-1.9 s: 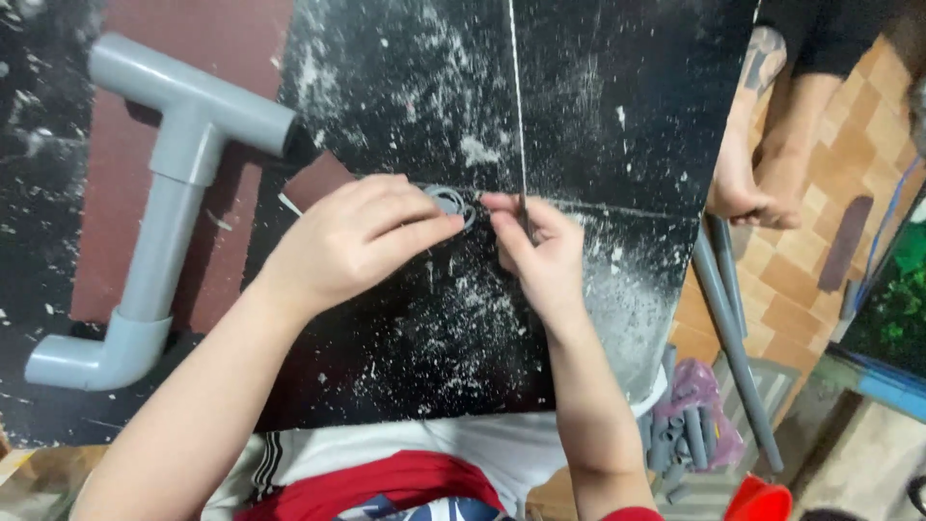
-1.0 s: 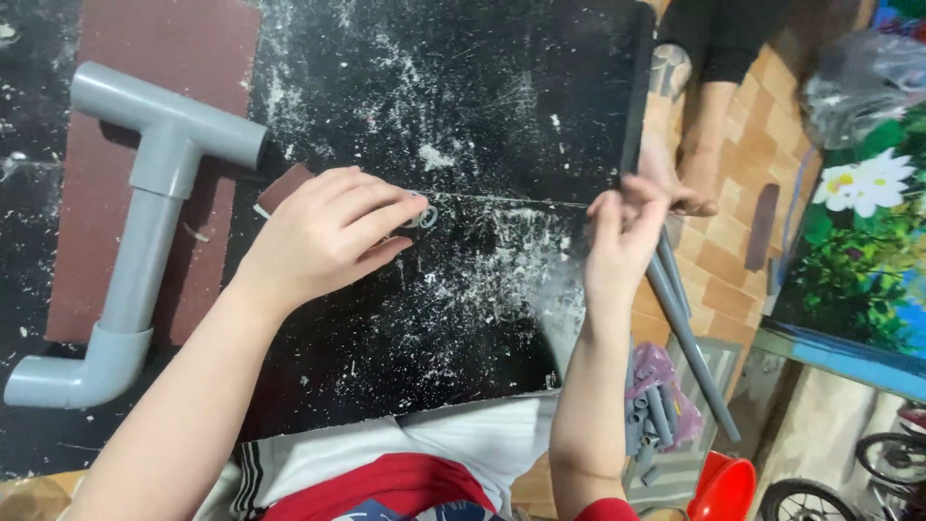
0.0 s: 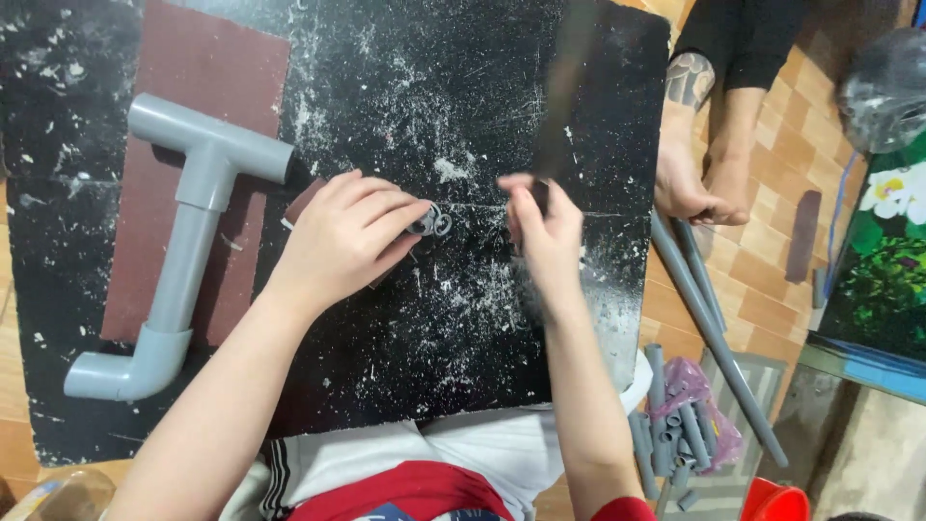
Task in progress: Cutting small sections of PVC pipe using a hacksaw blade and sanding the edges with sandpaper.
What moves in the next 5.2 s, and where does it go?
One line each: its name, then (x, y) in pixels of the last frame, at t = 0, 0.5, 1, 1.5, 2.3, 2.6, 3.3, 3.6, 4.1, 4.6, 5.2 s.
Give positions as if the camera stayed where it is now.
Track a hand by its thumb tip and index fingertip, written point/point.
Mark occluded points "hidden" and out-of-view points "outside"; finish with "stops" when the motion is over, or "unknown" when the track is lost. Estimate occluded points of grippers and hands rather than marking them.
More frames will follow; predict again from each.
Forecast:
hacksaw blade with black taped handle: (556, 116) (394, 140) (460, 133) (406, 134) (406, 140) (380, 141) (438, 119) (373, 138) (420, 128) (511, 107) (497, 124)
thin grey PVC ring: hidden hidden hidden (429, 239) (427, 236) (429, 234) (421, 253) (410, 272) (400, 268) (389, 237) (397, 246)
left hand: (418, 231)/(427, 204) (428, 229)/(427, 205) (421, 216)/(426, 199) (428, 231)/(425, 211) (420, 231)/(418, 210) (423, 225)/(422, 213) (421, 235)/(417, 225) (420, 238)/(420, 220) (427, 239)/(414, 204) (410, 206)/(407, 200) (425, 225)/(412, 201)
right hand: (518, 195)/(503, 184) (461, 232)/(459, 220) (472, 226)/(460, 216) (447, 236)/(442, 223) (441, 248)/(442, 232) (440, 254)/(441, 236) (426, 270)/(430, 238) (420, 277)/(414, 253) (415, 278)/(403, 253) (464, 229)/(466, 212) (447, 244)/(447, 238)

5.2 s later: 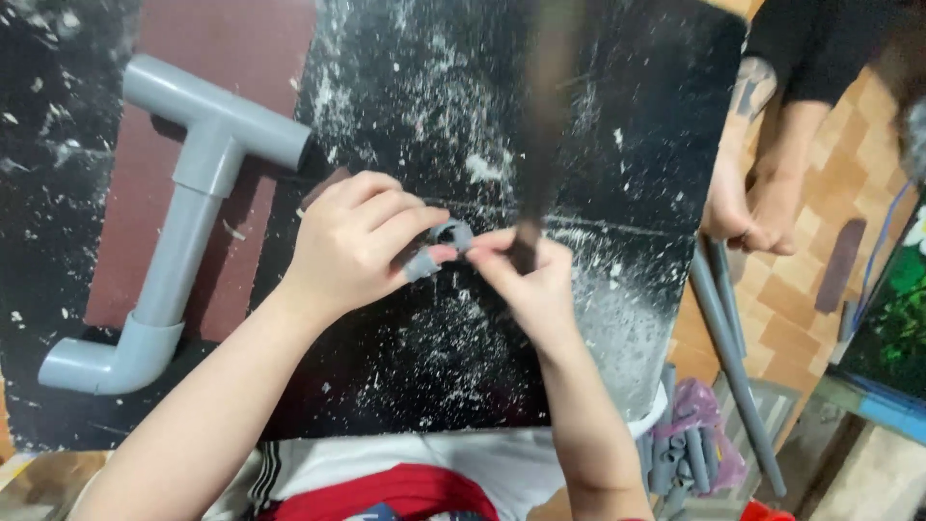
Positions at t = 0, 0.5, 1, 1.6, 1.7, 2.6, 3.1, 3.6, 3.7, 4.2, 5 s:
hacksaw blade with black taped handle: (543, 130) (560, 139) (504, 144) (372, 160) (356, 160) (354, 165) (483, 141) (499, 138) (500, 141) (439, 124) (568, 128)
short wide grey PVC coupling: (453, 236) (453, 236) (453, 236) (453, 236) (452, 243) (528, 179) stops
thin grey PVC ring: (420, 265) (421, 285) (416, 296) (404, 266) (404, 262) (406, 252) (414, 275) (411, 288) (415, 279) (410, 282) hidden
thin grey PVC ring: (462, 243) (447, 266) (432, 291) (416, 257) (413, 254) (417, 243) (431, 268) (422, 281) (427, 272) (425, 278) hidden
thin grey PVC ring: hidden hidden hidden hidden hidden (457, 246) (458, 261) (443, 278) (444, 266) (435, 269) hidden
thin grey PVC ring: hidden hidden hidden hidden hidden hidden (455, 234) (455, 234) (455, 234) (455, 234) (433, 283)
left hand: (453, 245)/(441, 214) (455, 257)/(451, 233) (459, 261)/(457, 234) (439, 225)/(423, 220) (435, 221)/(420, 218) (440, 218)/(417, 218) (450, 239)/(440, 220) (443, 238)/(456, 225) (445, 238)/(456, 225) (459, 254)/(458, 226) (459, 275)/(504, 249)
right hand: (472, 259)/(473, 253) (456, 282)/(468, 273) (442, 305)/(444, 264) (451, 255)/(454, 239) (445, 264)/(457, 242) (447, 267)/(463, 241) (439, 284)/(454, 242) (432, 306)/(450, 266) (434, 292)/(452, 252) (448, 263)/(484, 255) (443, 297)/(490, 279)

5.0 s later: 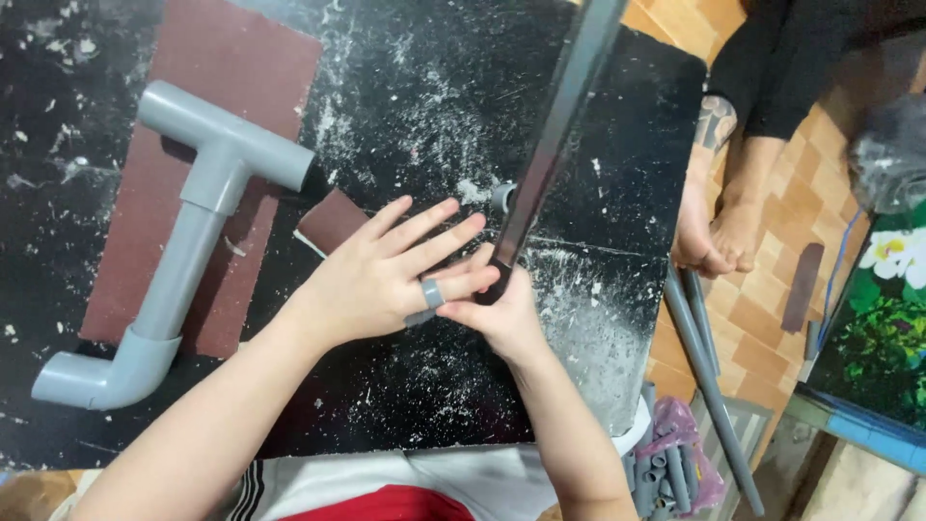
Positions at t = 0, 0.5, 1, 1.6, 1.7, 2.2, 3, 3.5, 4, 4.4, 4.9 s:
hacksaw blade with black taped handle: (550, 152) (602, 142) (605, 147) (508, 157) (518, 158) (607, 149) (572, 153) (326, 245) (321, 233) (301, 240) (326, 185)
short wide grey PVC coupling: (505, 197) (505, 197) (505, 197) (505, 197) (505, 197) (505, 197) (481, 271) (463, 253) (464, 258) (463, 267) (465, 266)
thin grey PVC ring: (431, 294) (429, 277) (426, 277) (431, 293) (433, 292) (416, 246) (429, 268) (408, 242) (393, 277) stops
thin grey PVC ring: (529, 215) (529, 215) (535, 219) (442, 290) (444, 289) (427, 243) (458, 264) (436, 243) (428, 253) (421, 261) (412, 272)
left hand: (454, 286)/(496, 260) (441, 272)/(476, 243) (442, 273)/(476, 245) (445, 291)/(483, 262) (442, 289)/(480, 263) (449, 269)/(465, 199) (476, 287)/(488, 223) (470, 289)/(461, 215) (460, 282)/(450, 232) (453, 284)/(447, 242) (453, 287)/(450, 248)
right hand: (439, 308)/(483, 291) (511, 237)/(554, 227) (525, 237)/(556, 222) (453, 306)/(489, 278) (453, 307)/(490, 278) (523, 219)/(564, 223) (479, 254)/(511, 251) (497, 301)/(478, 245) (472, 293)/(482, 245) (480, 294)/(475, 256) (477, 295)/(478, 252)

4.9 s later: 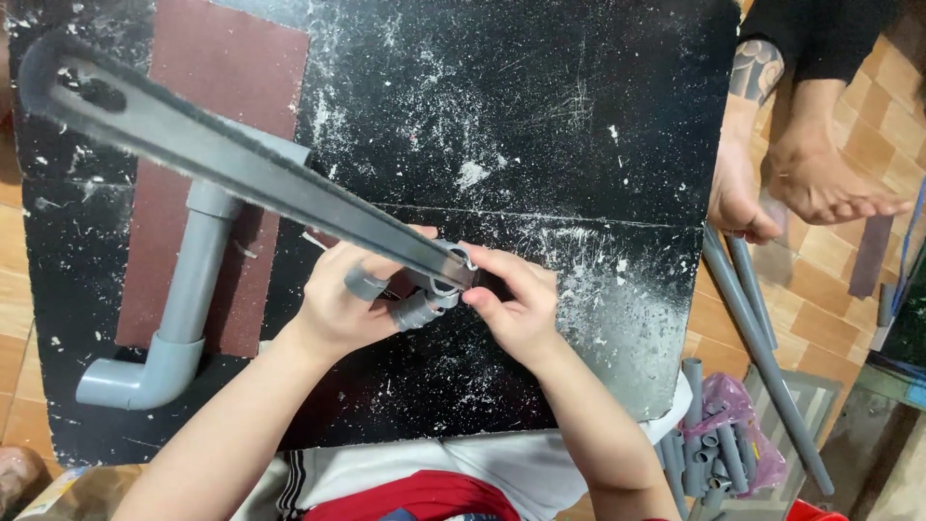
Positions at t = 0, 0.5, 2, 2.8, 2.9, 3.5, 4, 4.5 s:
hacksaw blade with black taped handle: (297, 192) (326, 180) (575, 161) (573, 154) (567, 158) (567, 155) (571, 154) (562, 161)
short wide grey PVC coupling: (443, 266) (448, 246) (493, 232) stops
thin grey PVC ring: (360, 285) (371, 257) (401, 290) (430, 301) (429, 302) (432, 309) (431, 308) (428, 299)
thin grey PVC ring: (370, 281) (380, 251) (410, 283) (439, 299) (437, 300) (442, 307) (440, 306) (436, 295)
thin grey PVC ring: (457, 260) (439, 278) (482, 269) (450, 297) (448, 300) (456, 305) (451, 304) (446, 292)
left hand: (435, 288)/(426, 249) (442, 273)/(435, 225) (461, 287)/(469, 245) (448, 278)/(492, 263) (436, 274)/(495, 268) (463, 315)/(494, 281) (447, 292)/(497, 276) (443, 274)/(493, 263)
right hand: (461, 295)/(464, 249) (455, 284)/(460, 245) (472, 285)/(515, 200) (462, 312)/(480, 246) (459, 317)/(477, 249) (462, 319)/(478, 256) (461, 322)/(478, 258) (463, 311)/(485, 257)

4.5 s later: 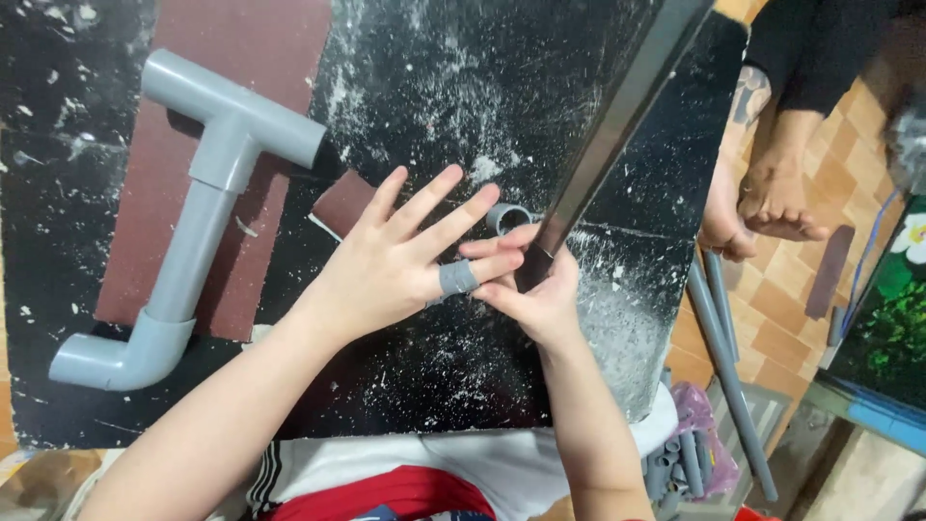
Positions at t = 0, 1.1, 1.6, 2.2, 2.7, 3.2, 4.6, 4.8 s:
hacksaw blade with black taped handle: (600, 152) (733, 191) (625, 146) (654, 193) (648, 194) (688, 165) (381, 175) (380, 201)
thin grey PVC ring: (449, 279) (375, 209) (202, 143) (492, 323) (503, 351) (468, 300) (414, 253) (426, 246)
thin grey PVC ring: (457, 276) (380, 197) (196, 132) hidden hidden (475, 295) hidden hidden
thin grey PVC ring: (467, 274) (385, 187) (188, 122) hidden hidden (482, 290) hidden hidden
left hand: (463, 256)/(521, 248) (426, 181)/(414, 154) (321, 122)/(186, 54) (489, 303)/(492, 302) (496, 339)/(504, 328) (495, 281)/(498, 270) (459, 257)/(463, 235) (476, 251)/(476, 223)
right hand: (482, 294)/(510, 242) (600, 218)/(583, 205) (552, 209)/(536, 227) (568, 206)/(554, 229) (563, 208)/(550, 227) (602, 189)/(562, 222) (458, 285)/(478, 254) (490, 260)/(507, 254)

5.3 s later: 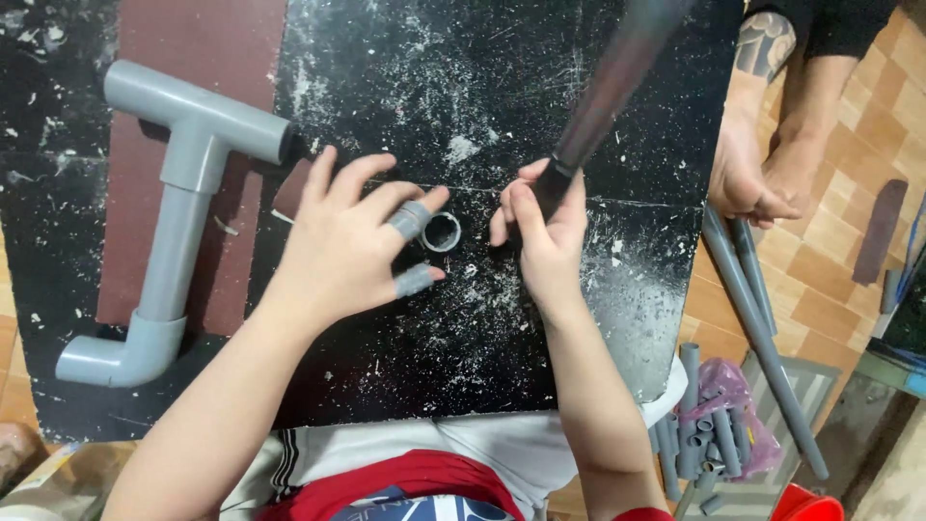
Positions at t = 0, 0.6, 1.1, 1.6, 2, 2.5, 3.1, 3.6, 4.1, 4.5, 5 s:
hacksaw blade with black taped handle: (600, 101) (340, 227) (294, 252) (311, 325) (305, 213) (515, 218) (500, 232) stops
short wide grey PVC coupling: (440, 232) (418, 211) (434, 251) (430, 261) (429, 238) (376, 200) (410, 243) (400, 256) (391, 268) (475, 259) (431, 268)
thin grey PVC ring: (404, 224) (369, 207) (362, 224) (385, 244) (367, 202) (308, 197) (353, 233) (389, 241) (423, 249) (449, 254) (434, 323)
thin grey PVC ring: (411, 219) hidden hidden (395, 240) (361, 219) (315, 190) (360, 227) (396, 236) (431, 244) (457, 250) (444, 318)
thin grey PVC ring: (418, 213) hidden hidden (406, 238) (370, 214) (322, 182) (368, 222) (404, 231) (438, 239) (464, 246) (453, 314)
short narrow grey PVC pipe: hidden hidden hidden hidden hidden hidden hidden hidden hidden (757, 397) (499, 328)
left hand: (430, 260)/(437, 189) (433, 235)/(420, 179) (434, 282)/(428, 218) (418, 300)/(461, 231) (430, 270)/(442, 208) (391, 229)/(384, 166) (426, 277)/(417, 209) unknown
right hand: (515, 191)/(519, 173) (497, 258)/(480, 234) (466, 266)/(476, 234) (480, 283)/(474, 238) (485, 258)/(494, 224) (590, 287)/(591, 290) (663, 398)/(679, 401) (708, 406)/(714, 401) (642, 417)/(655, 419) (763, 425)/(797, 426) (538, 357)/(576, 302)

